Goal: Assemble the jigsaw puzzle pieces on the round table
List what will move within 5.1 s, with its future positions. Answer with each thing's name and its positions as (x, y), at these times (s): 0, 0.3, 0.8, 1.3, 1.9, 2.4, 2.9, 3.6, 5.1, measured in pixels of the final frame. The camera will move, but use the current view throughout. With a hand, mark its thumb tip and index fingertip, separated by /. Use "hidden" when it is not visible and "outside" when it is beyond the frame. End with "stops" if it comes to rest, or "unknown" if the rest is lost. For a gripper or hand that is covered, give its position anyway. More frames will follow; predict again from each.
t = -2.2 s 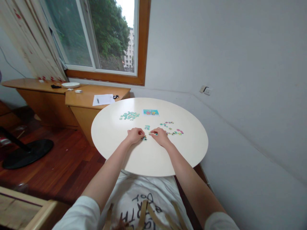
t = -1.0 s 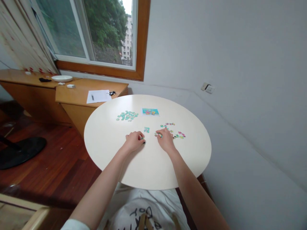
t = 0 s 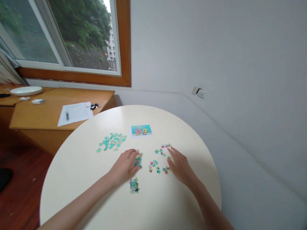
left hand: (137, 167)/(140, 156) (142, 166)/(145, 156) (140, 164)/(145, 157) (138, 163)/(143, 157) (135, 164)/(136, 153) (134, 161)/(137, 154) stops
right hand: (170, 159)/(167, 150) (161, 147)/(163, 138) (159, 148)/(160, 141) (159, 148)/(160, 141) (159, 148)/(160, 142) (161, 146)/(160, 142) (162, 146)/(161, 142) (172, 144)/(169, 144) (160, 150)/(159, 148)

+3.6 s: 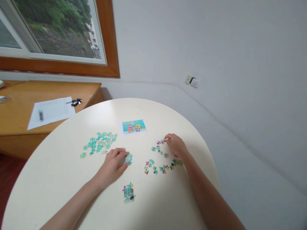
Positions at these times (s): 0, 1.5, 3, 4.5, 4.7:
yellow and white puzzle piece: (146, 170) (146, 170) (146, 170) (147, 151) (147, 152)
right hand: (168, 139)/(165, 139) (155, 147)/(154, 145) (152, 148)/(152, 149) (146, 156)/(145, 148) (146, 155)/(146, 148)

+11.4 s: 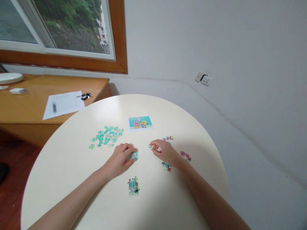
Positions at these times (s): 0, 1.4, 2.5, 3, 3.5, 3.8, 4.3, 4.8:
yellow and white puzzle piece: (152, 147) (153, 153) stops
left hand: (134, 158)/(138, 152) (134, 159)/(138, 152) (134, 158)/(138, 152) (134, 159)/(138, 152) (132, 157)/(137, 150) (130, 155)/(136, 150) (130, 153)/(132, 152) (129, 150)/(127, 153)
right hand: (155, 149)/(149, 146) (152, 150)/(149, 150) (156, 146)/(153, 148) (162, 142)/(159, 143) (170, 138)/(168, 140) (168, 142)/(166, 142) (168, 140)/(167, 143) (173, 137)/(170, 139)

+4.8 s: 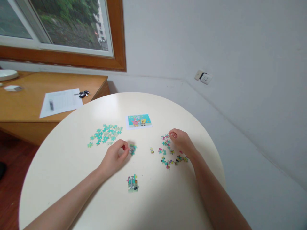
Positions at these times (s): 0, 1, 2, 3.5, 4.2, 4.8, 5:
left hand: (128, 148)/(126, 151) (126, 151)/(123, 154) (124, 149)/(121, 154) (129, 149)/(120, 155) (130, 148)/(118, 155) (130, 147)/(117, 155) (127, 146)/(122, 151)
right hand: (172, 135)/(169, 137) (177, 137)/(179, 138) (171, 135)/(178, 138) (170, 135)/(178, 138) (170, 135)/(178, 139) (171, 135)/(173, 137) (173, 134)/(173, 136)

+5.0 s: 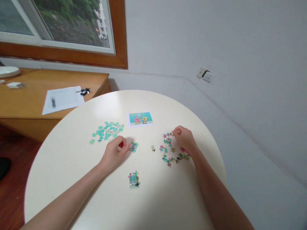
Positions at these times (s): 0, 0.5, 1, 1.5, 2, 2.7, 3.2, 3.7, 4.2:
larger assembled puzzle section: (134, 180) (134, 180) (134, 180) (134, 180) (134, 180) (136, 172) (136, 165) (136, 163) (136, 161)
left hand: (128, 143)/(123, 148) (127, 146)/(123, 150) (125, 144)/(122, 148) (119, 143)/(116, 146) (122, 141)/(119, 145) (128, 143)/(126, 147) (130, 149)/(136, 144) (132, 150)/(134, 146) (130, 148)/(135, 146)
right hand: (174, 132)/(174, 134) (174, 135)/(176, 135) (174, 134)/(177, 135) (173, 134)/(176, 136) (132, 176)/(132, 169) (134, 179)/(126, 170) (135, 175)/(134, 159) (136, 171)/(136, 157) (137, 168)/(138, 155)

